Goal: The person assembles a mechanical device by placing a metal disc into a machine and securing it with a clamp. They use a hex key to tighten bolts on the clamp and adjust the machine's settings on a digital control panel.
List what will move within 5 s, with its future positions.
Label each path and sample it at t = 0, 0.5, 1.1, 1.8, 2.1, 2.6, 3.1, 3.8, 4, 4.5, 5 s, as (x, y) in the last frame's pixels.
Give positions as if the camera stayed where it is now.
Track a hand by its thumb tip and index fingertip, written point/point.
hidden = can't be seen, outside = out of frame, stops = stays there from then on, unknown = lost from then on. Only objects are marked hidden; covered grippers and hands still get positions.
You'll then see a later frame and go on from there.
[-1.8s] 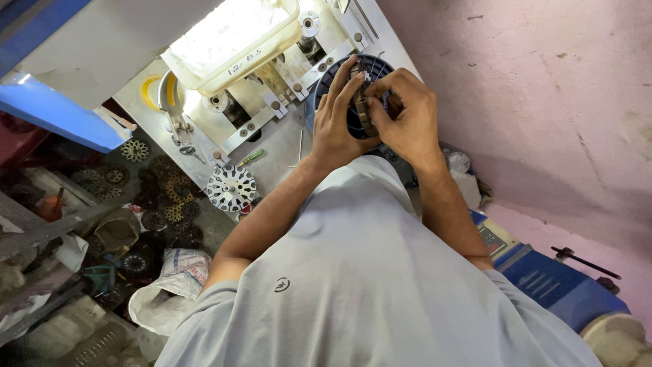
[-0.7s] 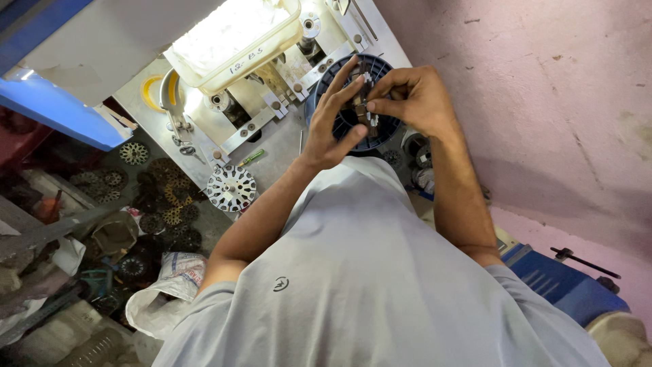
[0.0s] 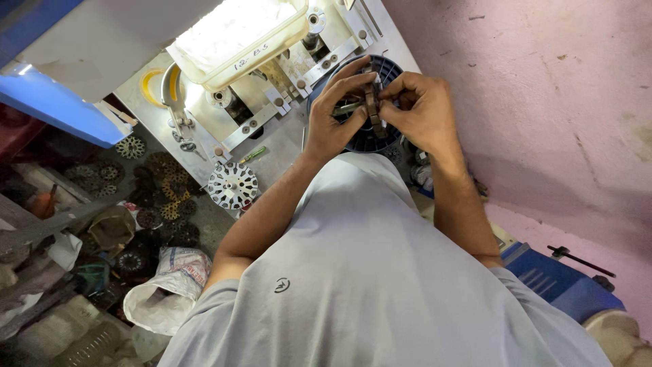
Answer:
slotted metal stator disc with shaft: (373, 102) (375, 83) (375, 83) (375, 83) (380, 91) (371, 96) (378, 98) (302, 117) stops
translucent plastic box of white pieces: (240, 37) (240, 37) (240, 37) (240, 37) (240, 37) (240, 37) (240, 37) (250, 45) (239, 92) (188, 344) outside
small white insulation paper piece: (389, 120) (409, 142) (382, 117) (379, 130) (385, 92) (384, 94) (383, 96) hidden hidden hidden hidden
left hand: (359, 112)/(372, 75) (405, 140)/(407, 134) (375, 118)/(369, 114) (373, 130)/(374, 128) (386, 122)/(366, 72) (402, 131)/(369, 72) (400, 142)/(369, 75) (228, 98)/(205, 88) (229, 164)/(208, 145) outside/(153, 361) outside
right hand: (385, 105)/(387, 99) (454, 79)/(388, 79) (392, 123)/(396, 115) (382, 130)/(389, 127) (390, 96)/(395, 85) (382, 100)/(383, 90) (387, 92)/(393, 88) outside (328, 56)/(316, 11) (260, 289)/(218, 237) (201, 310)/(161, 285)

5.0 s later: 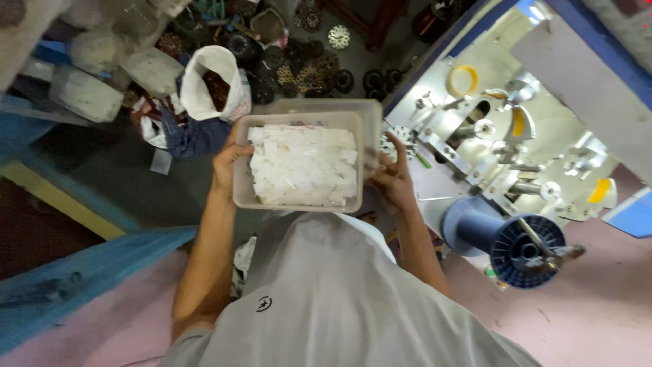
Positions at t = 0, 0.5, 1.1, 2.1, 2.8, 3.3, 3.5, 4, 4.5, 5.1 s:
slotted metal stator disc with shaft: (553, 259) (553, 259) (553, 259) (553, 259) (553, 259) (553, 259) (553, 259) (499, 254) (588, 219) (554, 201)
translucent plastic box of white pieces: (297, 163) (198, 140) (169, 84) outside outside (171, 10) (171, 10) hidden hidden hidden
translucent lid marked 12-BS: (336, 110) (197, 134) (177, 86) outside outside (166, 7) (166, 7) hidden hidden hidden
left hand: (246, 151)/(256, 117) (172, 108)/(199, 96) (119, 84)/(118, 65) (205, 150)/(188, 151) (234, 186)/(235, 181) (259, 188)/(257, 181) (275, 190)/(274, 187) (503, 260)/(526, 249) (608, 243)/(607, 235) (574, 225)/(580, 215)
right hand: (373, 176)/(389, 136) (307, 135)/(276, 132) (219, 32)/(217, 28) outside (293, 102)/(288, 103) (348, 161)/(345, 160) (449, 199)/(456, 192) (506, 290)/(580, 268) (623, 261)/(634, 243) (562, 223)/(570, 213)

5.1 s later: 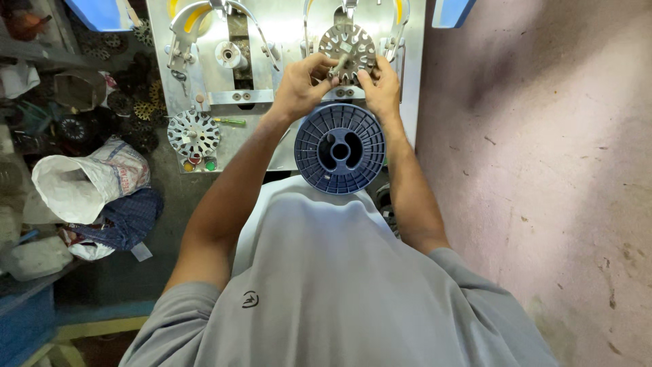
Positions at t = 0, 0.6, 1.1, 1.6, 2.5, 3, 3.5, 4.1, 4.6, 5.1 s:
slotted metal stator disc with shaft: (346, 53) (343, 44) (349, 31) (345, 36) (343, 32) (354, 54) stops
blue plastic spool: (339, 149) (339, 149) (339, 149) (339, 149) (339, 149) (334, 147) (202, 164) (216, 162) (253, 181) (266, 156)
small silver hex key: hidden hidden hidden hidden hidden hidden hidden (304, 135) (328, 140) (357, 146)
left hand: (337, 79)/(338, 64) (341, 53)/(329, 58) (352, 48)/(332, 62) (325, 53)/(326, 58) (338, 37)/(328, 34) (317, 111)/(319, 109) (117, 155)/(137, 167) (148, 158)/(152, 144) (179, 180)/(190, 168) (207, 138)/(214, 129)
right hand: (360, 73)/(364, 57) (371, 51)/(388, 35) (360, 59)/(374, 52) (368, 50)/(378, 36) (355, 34)/(372, 12) (411, 115)/(415, 112) (343, 127)/(347, 120) (265, 157)/(266, 145) (325, 156)/(326, 150) (374, 161)/(373, 157)

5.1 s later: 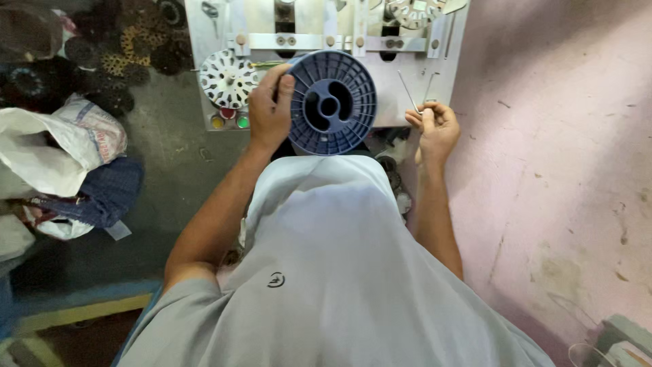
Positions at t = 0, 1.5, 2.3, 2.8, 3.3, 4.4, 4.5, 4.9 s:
slotted metal stator disc with shaft: (415, 7) outside outside outside outside outside outside outside
blue plastic spool: (328, 103) (291, 85) stops
small silver hex key: (410, 95) (426, 30) (406, 35) (400, 39) hidden hidden hidden hidden
left hand: (292, 74)/(292, 66) (375, 21)/(376, 14) (380, 13)/(384, 16) (375, 22)/(381, 17) (374, 22)/(379, 18) (368, 23)/(372, 19) (370, 21)/(373, 20) (384, 15)/(384, 19)
right hand: (429, 109)/(428, 105) (406, 50)/(406, 44) (385, 53)/(388, 47) (386, 54)/(384, 50) (387, 50)/(383, 55) (390, 43)/(376, 55) (391, 43)/(377, 58) (396, 46)/(382, 55)

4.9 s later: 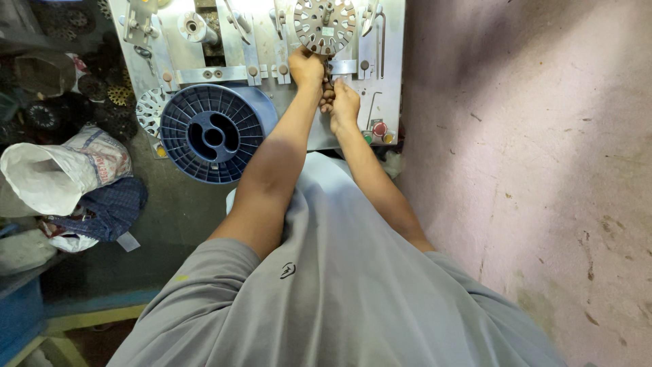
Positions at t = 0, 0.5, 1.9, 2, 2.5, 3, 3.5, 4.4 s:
left hand: (323, 47)/(324, 51) (320, 51)/(322, 54) (305, 48)/(289, 32) (338, 47)/(294, 28) (352, 49)/(306, 10) (356, 48)/(304, 6) (357, 48)/(305, 7) (365, 44)/outside
right hand: (340, 77)/(327, 86) (332, 79)/(325, 83) (337, 98)/(340, 101) (336, 104)/(342, 105) (321, 66)/(336, 42) (322, 45)/(324, 27) (324, 36)/(324, 18) (323, 35)/(322, 18)

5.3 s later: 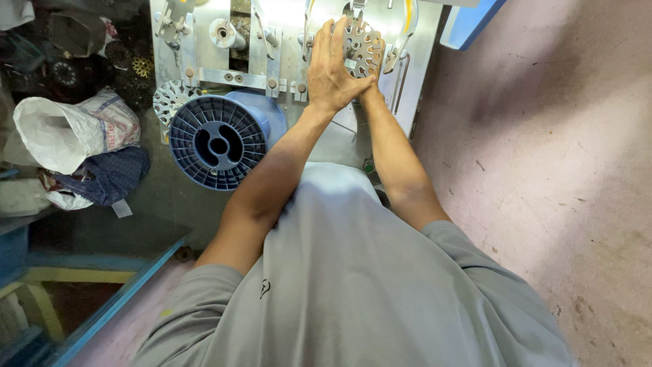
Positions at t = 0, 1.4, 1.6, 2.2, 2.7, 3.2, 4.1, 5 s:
right hand: (344, 46)/(344, 26) (344, 54)/(340, 41) (344, 56)/(340, 42) (346, 56)/(340, 45) (348, 60)/(343, 47) (347, 61)/(344, 48) (352, 51)/(345, 39) (366, 46)/(353, 34)

